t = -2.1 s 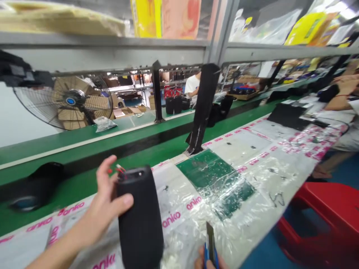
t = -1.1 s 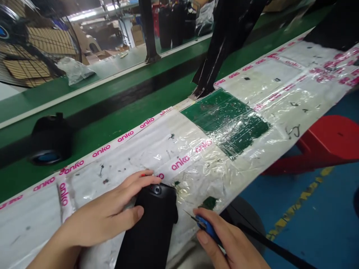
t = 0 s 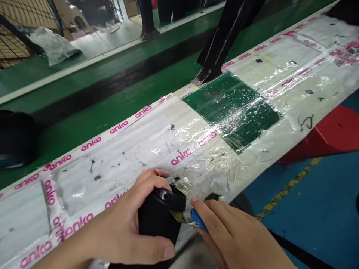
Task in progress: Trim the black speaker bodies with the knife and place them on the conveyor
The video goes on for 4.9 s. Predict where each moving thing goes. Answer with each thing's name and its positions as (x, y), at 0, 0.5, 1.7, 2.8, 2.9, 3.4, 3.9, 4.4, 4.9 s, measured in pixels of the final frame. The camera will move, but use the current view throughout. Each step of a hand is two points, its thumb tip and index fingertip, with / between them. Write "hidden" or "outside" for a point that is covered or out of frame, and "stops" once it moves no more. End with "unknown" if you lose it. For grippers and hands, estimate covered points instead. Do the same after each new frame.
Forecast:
black speaker body with red wires: (158, 226) (159, 225) (166, 236) (168, 226) (168, 226) (168, 224) (171, 222) (171, 225) (168, 244)
blue utility knife: (194, 217) (194, 219) (203, 222) (201, 216) (201, 219) (198, 215) (200, 210) stops
left hand: (176, 254)/(176, 197) (177, 257)/(176, 198) (182, 234)/(178, 199) (184, 235)/(184, 201) (183, 236)/(183, 201) (183, 237)/(182, 204) (182, 235)/(185, 197) (181, 232)/(184, 198) (186, 229)/(181, 196)
right hand: (209, 216)/(191, 202) (212, 223)/(191, 205) (220, 225)/(203, 217) (218, 219)/(198, 210) (217, 222)/(198, 211) (215, 219)/(198, 214) (209, 212)/(196, 213) (225, 225)/(199, 206) (215, 209)/(210, 214)

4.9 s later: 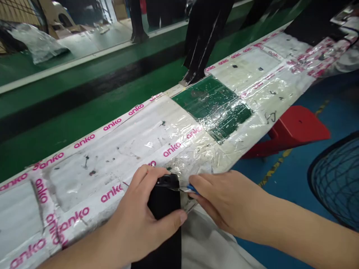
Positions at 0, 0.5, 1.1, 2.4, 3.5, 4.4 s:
black speaker body with red wires: (163, 218) (164, 221) (174, 214) (175, 205) (161, 207) (164, 203)
blue utility knife: (190, 190) (203, 203) (204, 200) (201, 190) (187, 192) (187, 187)
left hand: (178, 205)/(173, 178) (169, 210)/(159, 155) (186, 226)/(178, 183) (183, 224)/(177, 181) (169, 206)/(159, 189) (172, 202)/(164, 187)
right hand: (202, 188)/(197, 192) (185, 216)/(186, 200) (209, 203)/(198, 188) (209, 188)/(201, 193) (192, 191)/(186, 190) (191, 183)/(188, 191)

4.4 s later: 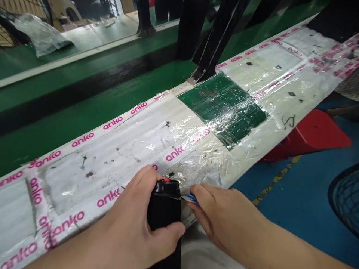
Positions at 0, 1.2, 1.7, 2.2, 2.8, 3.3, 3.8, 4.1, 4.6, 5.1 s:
black speaker body with red wires: (164, 218) (161, 215) (162, 212) (162, 209) (164, 226) (164, 241) (162, 236) (159, 229) (159, 224) (158, 222)
blue utility knife: (190, 198) (193, 193) (192, 193) (190, 194) (189, 187) (187, 184) (223, 200) (190, 201) (188, 198) (186, 200)
left hand: (173, 217)/(164, 199) (162, 228)/(162, 177) (159, 230)/(161, 178) (170, 236)/(162, 181) (171, 225)/(164, 180) (178, 220)/(164, 186) (173, 220)/(159, 190) stops
right hand: (194, 195)/(191, 203) (199, 192)/(192, 190) (198, 193)/(192, 193) (202, 194)/(193, 197) (187, 188)/(191, 189) (190, 188)/(197, 190) (227, 203)/(216, 187) (192, 206)/(186, 191) (190, 204)/(186, 192) (190, 206)/(185, 194)

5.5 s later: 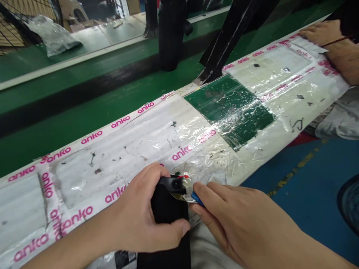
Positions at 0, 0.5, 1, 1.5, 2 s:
blue utility knife: (194, 197) (194, 193) (196, 195) (195, 197) (194, 189)
right hand: (198, 202)/(192, 194) (197, 194)/(198, 195) (200, 197)/(195, 189) (203, 198)/(198, 194) (193, 188)/(196, 192)

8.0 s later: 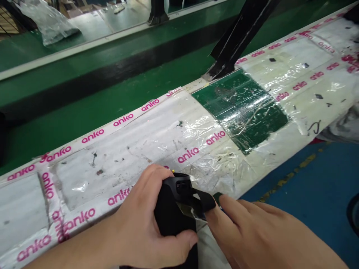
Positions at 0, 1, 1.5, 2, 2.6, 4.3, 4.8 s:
black speaker body with loop strap: (174, 220) (175, 229) (171, 228) (171, 226) (174, 224) (177, 230) (184, 229)
blue utility knife: hidden (203, 205) (207, 214) (202, 215) (201, 216) hidden (234, 215)
left hand: (183, 229)/(181, 192) (181, 224)/(182, 186) (180, 230)/(177, 175) (179, 229)/(182, 180) (184, 223)/(182, 186) (184, 226)/(178, 180) (190, 224)/(166, 187)

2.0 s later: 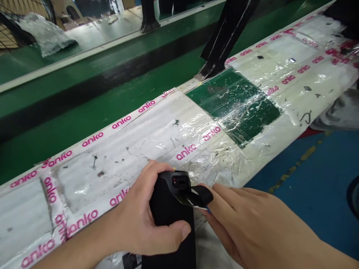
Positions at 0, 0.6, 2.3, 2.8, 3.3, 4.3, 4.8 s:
black speaker body with loop strap: (171, 218) (175, 216) (177, 222) (184, 221) (157, 239) (160, 230) (162, 244)
blue utility knife: (202, 207) (201, 209) hidden (233, 205) (219, 208) (195, 214) (197, 205)
left hand: (180, 221)/(180, 173) (184, 216)/(180, 179) (184, 218)/(177, 175) (190, 215)/(165, 183) (175, 240)/(155, 208) (173, 238)/(155, 209) (180, 230)/(160, 215)
right hand: (219, 204)/(199, 200) (232, 223)/(209, 216) unknown

